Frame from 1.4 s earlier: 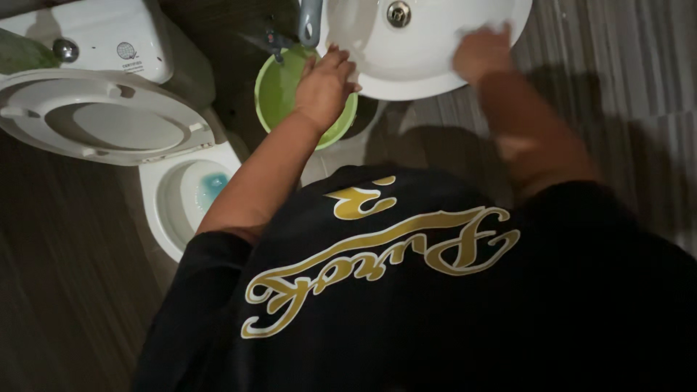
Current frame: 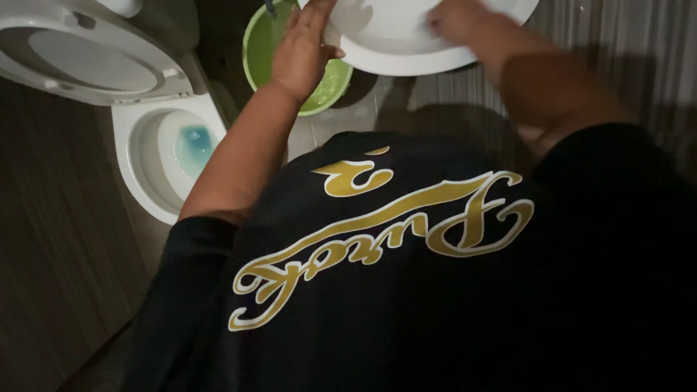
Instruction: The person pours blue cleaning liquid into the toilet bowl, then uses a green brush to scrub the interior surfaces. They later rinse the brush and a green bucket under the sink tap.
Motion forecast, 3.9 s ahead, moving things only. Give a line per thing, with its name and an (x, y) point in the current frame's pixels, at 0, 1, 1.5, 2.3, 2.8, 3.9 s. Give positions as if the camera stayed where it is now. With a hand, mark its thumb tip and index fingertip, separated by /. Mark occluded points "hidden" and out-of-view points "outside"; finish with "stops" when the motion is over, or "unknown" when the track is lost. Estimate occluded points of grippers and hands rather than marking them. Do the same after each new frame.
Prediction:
small blue-grey scrubbing cloth: hidden hidden hidden (486, 24) hidden (172, 48)
left hand: (338, 54)/outside (339, 57)/(338, 11) (338, 57)/(334, 9) (335, 48)/outside (336, 56)/(333, 8) (110, 26)/(81, 13)
right hand: (432, 29)/(426, 27) (495, 34)/(500, 32) (454, 7)/(460, 7) (432, 21)/(444, 17) outside (190, 61)/(162, 49)

